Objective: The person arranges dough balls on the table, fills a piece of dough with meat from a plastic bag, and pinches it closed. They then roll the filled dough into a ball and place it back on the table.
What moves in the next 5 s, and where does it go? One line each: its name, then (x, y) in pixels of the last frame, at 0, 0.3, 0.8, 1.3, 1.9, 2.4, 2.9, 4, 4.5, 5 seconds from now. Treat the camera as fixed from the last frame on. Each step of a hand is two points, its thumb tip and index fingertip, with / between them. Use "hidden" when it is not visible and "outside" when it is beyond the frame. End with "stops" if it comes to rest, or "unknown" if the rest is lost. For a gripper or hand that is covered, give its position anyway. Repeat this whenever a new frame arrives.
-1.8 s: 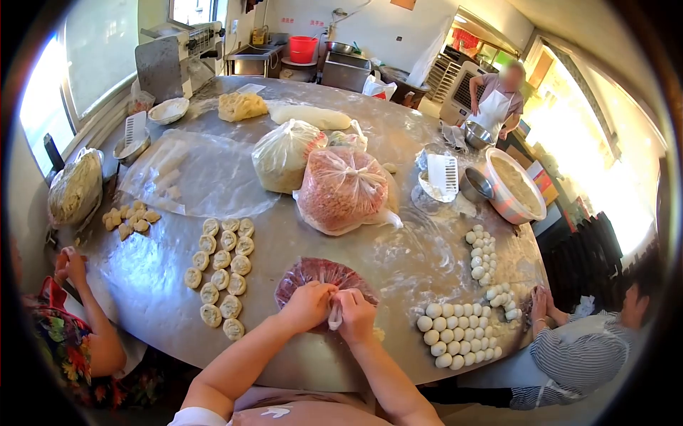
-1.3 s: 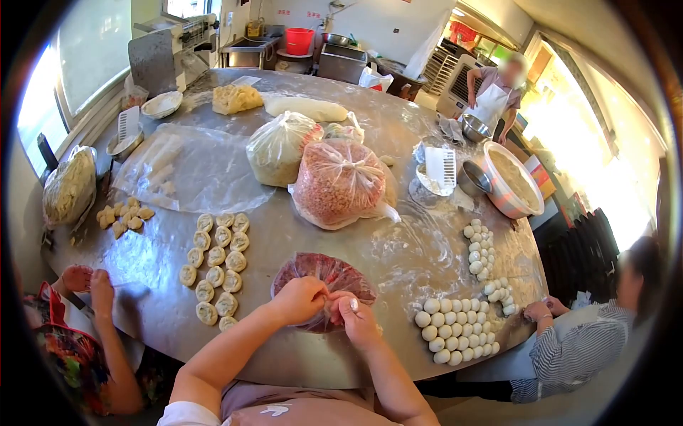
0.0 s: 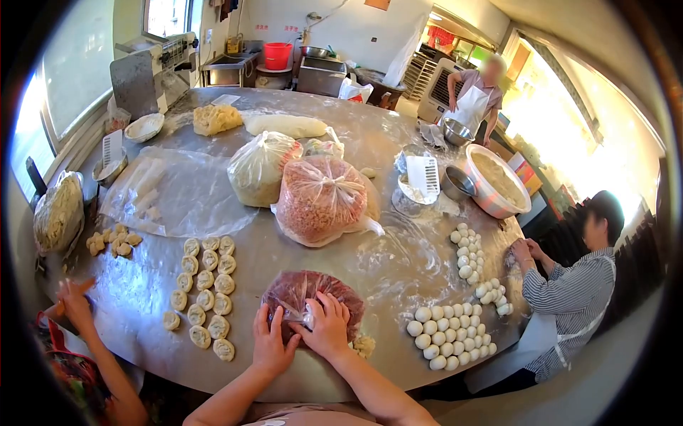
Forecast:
plastic bag of dark red filling: (313, 304) (312, 303) (314, 304) (317, 298) (523, 306) (525, 331) (515, 335) hidden hidden hidden
plastic bag of chopped meat: (321, 199) (321, 199) (321, 199) (321, 199) (321, 199) (321, 199) (321, 199) (311, 206) (310, 229) (298, 315)
left hand: (296, 337)/(278, 310) (295, 337)/(279, 310) (299, 339)/(280, 310) (288, 333)/(265, 306) (287, 334)/(273, 308) (291, 334)/(279, 309) (289, 336)/(278, 311) (289, 336)/(277, 315) (294, 335)/(269, 310) (287, 346)/(253, 313)
right hand: (294, 324)/(310, 300) (296, 322)/(310, 302) (301, 319)/(311, 304) (340, 281)/(349, 282) (547, 288)/(548, 288) (552, 320)/(552, 321) (539, 317)/(537, 320) (324, 180)/(332, 177) (325, 190)/(338, 200) (304, 297)/(321, 298)

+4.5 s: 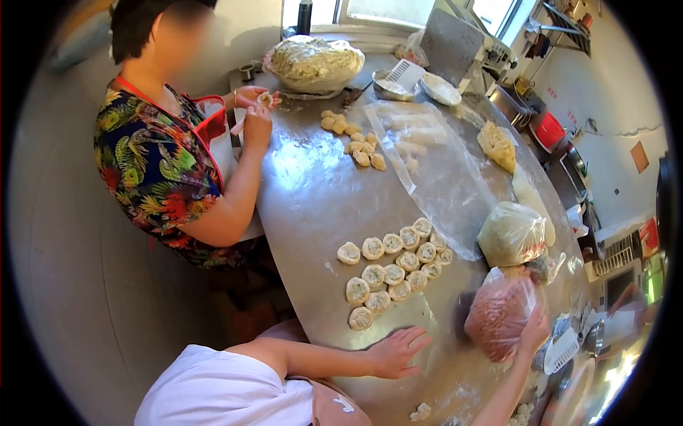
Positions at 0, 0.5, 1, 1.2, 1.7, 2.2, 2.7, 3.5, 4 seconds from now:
plastic bag of chopped meat: (502, 315) (446, 365) (446, 361) (445, 361) (445, 362) (443, 360) (443, 367) (469, 358) (460, 364)
left hand: (417, 367)/(429, 337) (417, 375)/(431, 335) (450, 390)/(470, 371) (450, 388)/(471, 370) (451, 389)/(469, 368) (460, 383)/(468, 378) (475, 377)/(466, 368) (435, 390)/(445, 388) (403, 396)/(414, 396)
right hand: (539, 306)/(534, 319) (467, 361)/(472, 371) (466, 387)/(469, 386) (472, 390)/(474, 388) (499, 411)/(510, 403) (488, 385)/(493, 379) (476, 383)/(478, 378) (522, 364)/(523, 361) (440, 399)/(451, 399)

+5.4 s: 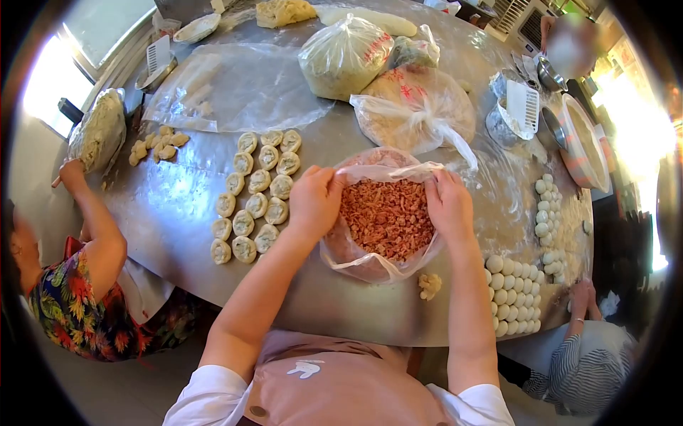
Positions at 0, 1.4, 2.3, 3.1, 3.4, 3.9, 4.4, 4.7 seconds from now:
plastic bag of chopped meat: (382, 217) (381, 211) (380, 221) (374, 247) (376, 231) (380, 218) stops
left hand: (341, 175)/(338, 182) (344, 260)/(349, 245) (351, 296)/(349, 294) (356, 311)/(359, 299) (355, 288)/(365, 275) (369, 241)/(379, 214) (381, 245)/(379, 245) (387, 235)/(381, 255)
right hand: (431, 180)/(432, 167) (407, 262)/(434, 240) (378, 281)/(388, 277) (394, 237)/(400, 232) (405, 215)/(406, 212) (390, 222)/(386, 225) (394, 240)/(393, 243) (400, 244)/(403, 247)

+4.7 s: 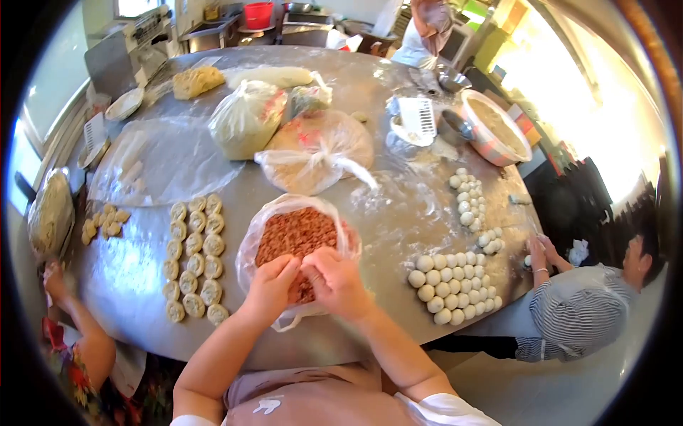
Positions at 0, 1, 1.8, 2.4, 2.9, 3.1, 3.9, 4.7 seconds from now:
round piece of filled dough: (217, 314) (217, 314) (217, 314) (219, 313) (223, 307) (231, 294) (280, 272) (287, 258)
left hand: (296, 261)/(295, 279) (289, 298)/(285, 282) (269, 294)/(260, 275) (228, 319)/(211, 320) (228, 314)/(228, 294) (232, 292)/(239, 278) (276, 258)/(291, 257) (273, 245)/(292, 236)
right hand: (304, 264)/(308, 267) (311, 260)/(307, 247) (309, 262)/(311, 247) (293, 285)/(294, 256) (289, 287)/(291, 258) (293, 284)/(295, 257) (306, 271)/(301, 259) (288, 263)/(282, 237)

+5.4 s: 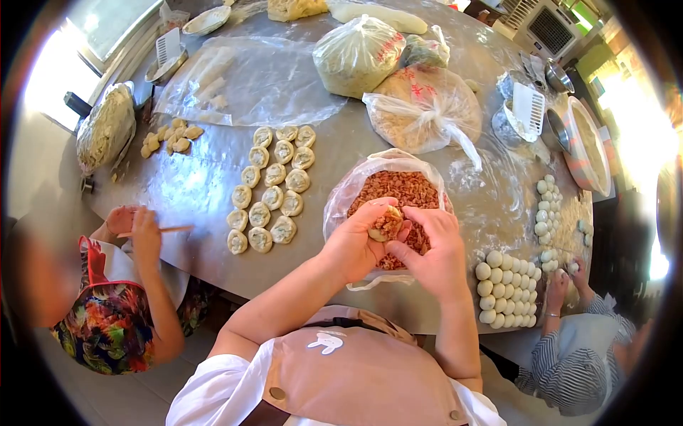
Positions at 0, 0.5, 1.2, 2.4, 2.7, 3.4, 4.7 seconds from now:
round piece of filled dough: (385, 224) (385, 227) (396, 228) (422, 221) (420, 234) (431, 227) (393, 221)
left hand: (382, 206)/(392, 201) (386, 216)/(393, 207) (390, 217)/(401, 207) (409, 223)/(413, 194) (417, 227)/(427, 217) (435, 226)/(443, 208) (391, 202)/(416, 213)
right hand: (402, 236)/(411, 209) (395, 231)/(398, 222) (408, 235)/(424, 214) (452, 205)/(427, 192) (454, 218)/(421, 188) (491, 220)/(461, 167) (418, 224)/(393, 205)

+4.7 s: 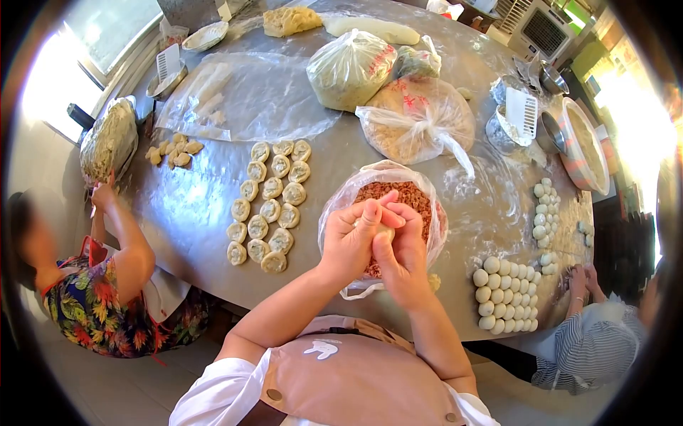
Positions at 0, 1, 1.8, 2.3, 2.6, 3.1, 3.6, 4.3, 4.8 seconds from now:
round piece of filled dough: (379, 229) (389, 240) (424, 225) (521, 188) (516, 176) stops
round piece of filled dough: (237, 253) (237, 253) (237, 253) (237, 253) (237, 253) (237, 253) (237, 253) (233, 249) (352, 245)
left hand: (375, 212)/(402, 222) (367, 202)/(405, 205) (387, 209)/(400, 195) (363, 203)/(365, 203) (364, 200)/(365, 198) (324, 221)/(326, 209) (231, 256)/(217, 245) (242, 246)/(233, 245) (356, 238)/(367, 232)
right hand: (402, 231)/(381, 214) (423, 223)/(380, 226) (444, 207)/(424, 211) (515, 182)/(521, 186) (509, 171)/(519, 173) (522, 185)/(529, 189) (401, 234)/(406, 207) (371, 248)/(375, 218) (394, 238)/(395, 225)

